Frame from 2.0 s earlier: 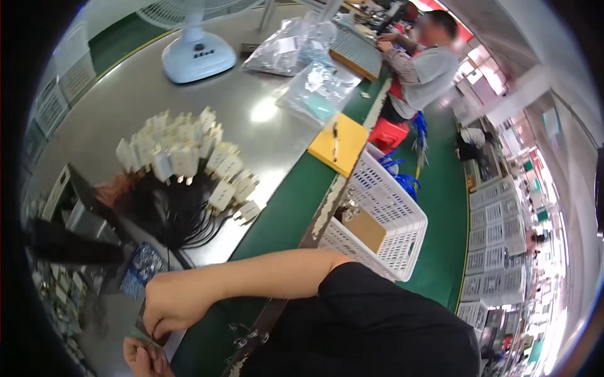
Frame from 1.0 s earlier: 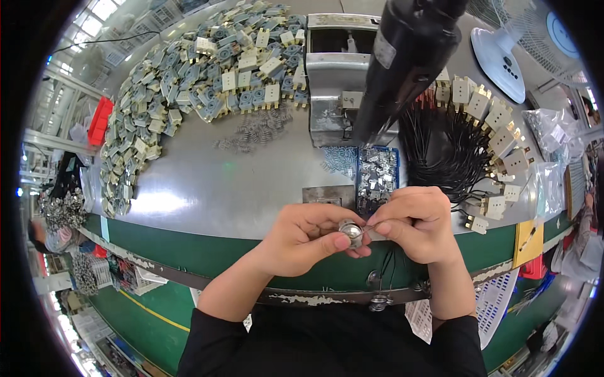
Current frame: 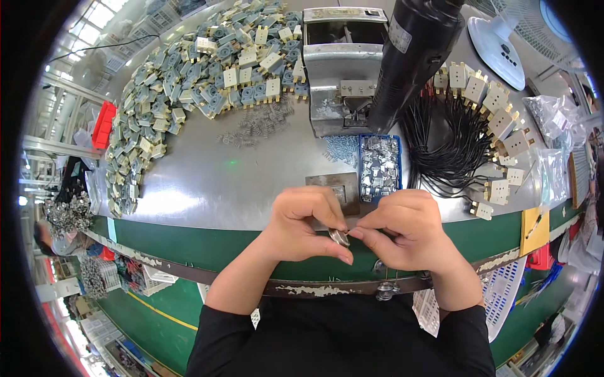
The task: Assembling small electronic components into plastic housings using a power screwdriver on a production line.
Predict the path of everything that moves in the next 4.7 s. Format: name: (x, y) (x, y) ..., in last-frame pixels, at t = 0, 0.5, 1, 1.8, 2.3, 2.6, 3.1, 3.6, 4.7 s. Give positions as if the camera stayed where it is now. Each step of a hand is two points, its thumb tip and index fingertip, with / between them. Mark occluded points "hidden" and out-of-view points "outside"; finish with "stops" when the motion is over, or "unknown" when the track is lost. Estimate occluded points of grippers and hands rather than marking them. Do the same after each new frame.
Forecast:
round metal capsule with black lead: (339, 237) (343, 218) (339, 197) (345, 200) (343, 194) (364, 204) (389, 200) (389, 201) (398, 210)
grey and cream plastic housing: hidden hidden hidden hidden hidden hidden (162, 148) (167, 155) (335, 197)
left hand: (346, 268)/(332, 231) (337, 219)/(341, 211) (340, 201)/(342, 190) (344, 211)/(348, 195) (344, 205)/(345, 188) (342, 209)/(341, 188) (166, 166)/(161, 157) (173, 156)/(163, 149) (342, 209)/(340, 182)
right hand: (354, 232)/(361, 228) (359, 216)/(359, 205) (369, 209)/(354, 188) (375, 206)/(355, 186) (368, 205)/(350, 187) (386, 210)/(370, 184) (395, 182)/(393, 175) (396, 179)/(398, 176) (393, 186)/(389, 177)

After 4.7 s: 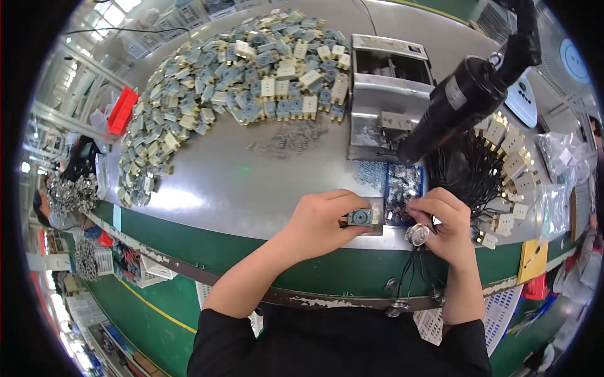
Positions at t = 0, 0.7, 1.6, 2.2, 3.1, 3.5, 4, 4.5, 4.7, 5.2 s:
round metal capsule with black lead: (417, 235) (416, 243) (412, 247) (406, 248) (408, 214) (384, 209) (361, 214) stops
left hand: (366, 230)/(368, 204) (355, 217)/(360, 206) (356, 229)/(360, 217) (350, 184)/(354, 178) (360, 229)/(361, 217) (363, 233)/(364, 206) (364, 226)/(363, 202) (365, 231)/(367, 212) stops
right hand: (414, 213)/(412, 205) (413, 214)/(412, 207) (415, 212)/(413, 205) (416, 231)/(404, 219) (417, 231)/(414, 218) (405, 220)/(398, 207) (385, 218)/(380, 210) (386, 221)/(381, 213) (387, 222)/(381, 215) (397, 208)/(387, 205)

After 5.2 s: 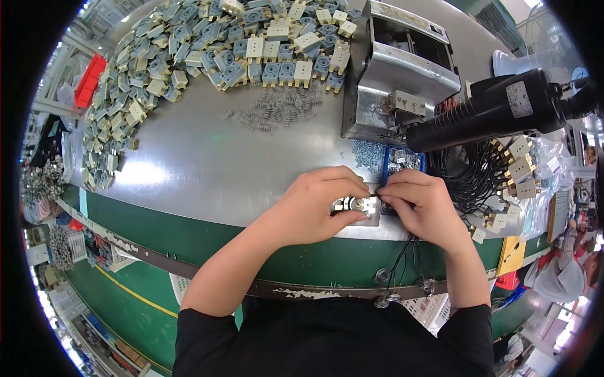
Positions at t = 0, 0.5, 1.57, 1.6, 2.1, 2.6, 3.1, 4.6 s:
black power screwdriver: (491, 110) (491, 110) (491, 110) (491, 110) (492, 98) (510, 72) hidden (471, 176)
right hand: (395, 195)/(384, 191) (390, 191)/(385, 184) (375, 199)/(370, 177) (375, 198)/(373, 176) (527, 132)/(475, 54) (572, 111)/(494, 25) unknown

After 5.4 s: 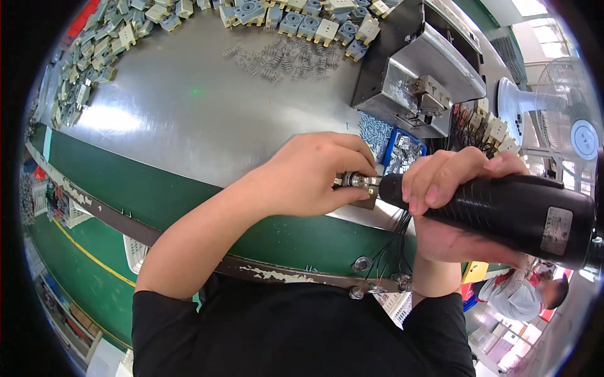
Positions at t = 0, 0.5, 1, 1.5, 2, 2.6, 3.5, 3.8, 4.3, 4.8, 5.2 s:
round metal capsule with black lead: (357, 179) (352, 183) (353, 181) (350, 183) (353, 178) (357, 178) (363, 182) (365, 207) (364, 200) (368, 210) hidden
grey and cream plastic housing: (346, 179) (345, 182) (348, 178) (343, 182) (344, 180) (347, 180) (349, 183) (351, 190) (355, 203) (364, 217) (514, 216)
black power screwdriver: (495, 209) (535, 114) (530, 103) (521, 115) (485, 165) (463, 175) (521, 150) (499, 136) (515, 117) stops
left hand: (358, 195)/(370, 176) (352, 197)/(365, 176) (353, 196)/(366, 175) (352, 197)/(361, 175) (362, 197)/(362, 174) (364, 195)/(363, 172) (358, 198)/(372, 173) (361, 212)/(372, 195) (364, 215)/(367, 193) (367, 227)/(372, 205) (354, 242)/(361, 207)
right hand: (517, 291)/(500, 141) (592, 169)/(549, 71) (580, 144)/(537, 62) (585, 163)/(521, 57) (553, 256)/(499, 63) (552, 294)/(472, 35) (583, 232)/(529, 57) (545, 192)/(492, 74) (377, 225)/(380, 189) (374, 221)/(385, 198) (502, 210)/(518, 216)

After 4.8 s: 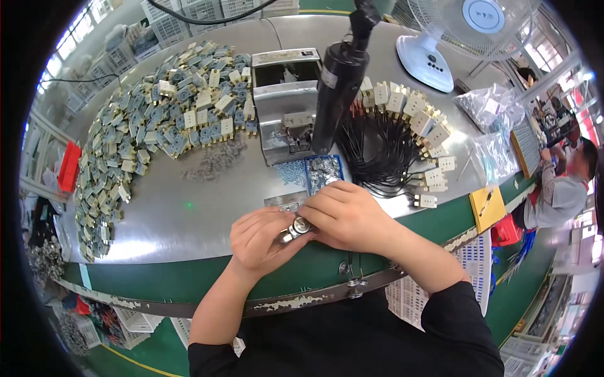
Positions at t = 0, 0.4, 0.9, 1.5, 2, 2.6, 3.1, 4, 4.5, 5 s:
grey and cream plastic housing: (293, 231) (441, 145) (438, 138) stops
round metal capsule with black lead: hidden (356, 282) (356, 282) (328, 267) (278, 209) (280, 217) (309, 215) (310, 239) (313, 222) (298, 192)
left hand: (312, 237)/(292, 221) (308, 252)/(295, 226) (354, 288)/(357, 267) (345, 275)/(334, 262) (296, 218)/(285, 204) (288, 220)/(282, 213) (308, 213)/(319, 202) (316, 267)/(309, 232) (322, 232)/(303, 214) (284, 200)/(291, 192)
right hand: (318, 230)/(307, 211) (435, 149)/(452, 140) (391, 218)/(394, 198) (361, 234)/(354, 217) (355, 202)/(347, 179) (321, 216)/(314, 208) (332, 208)/(328, 201) (323, 234)/(329, 225) (321, 215)/(327, 211) (325, 217)/(305, 192)

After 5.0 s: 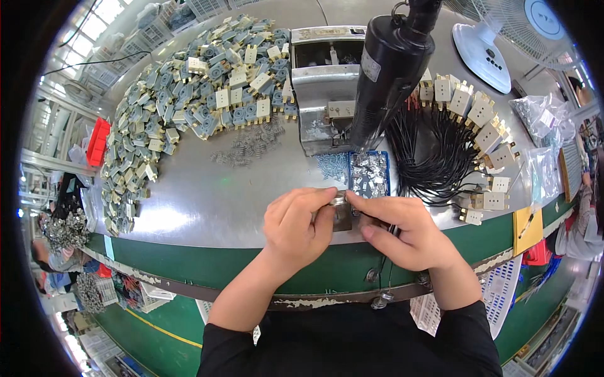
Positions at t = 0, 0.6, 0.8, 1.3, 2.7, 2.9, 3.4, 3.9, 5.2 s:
round metal capsule with black lead: (338, 198) (342, 237) (340, 221) (342, 217) (351, 217) (390, 215) (361, 210) (373, 200) (383, 214)
grey and cream plastic housing: hidden hidden hidden hidden hidden hidden (145, 196) (198, 215) (326, 213)
left hand: (322, 202)/(330, 196) (332, 231)/(356, 240) (347, 227)/(349, 217) (346, 219)/(354, 227) (305, 216)/(308, 202) (190, 183)/(179, 178) (148, 206)/(139, 193) (204, 220)/(183, 205) (320, 220)/(325, 205)
right hand: (365, 229)/(346, 199) (374, 241)/(347, 222) (368, 236)/(342, 207) (368, 221)/(342, 202) (375, 218)/(359, 188) (385, 209)/(383, 188) (380, 198)/(380, 193) (385, 190)/(382, 187) (383, 197)/(376, 185)

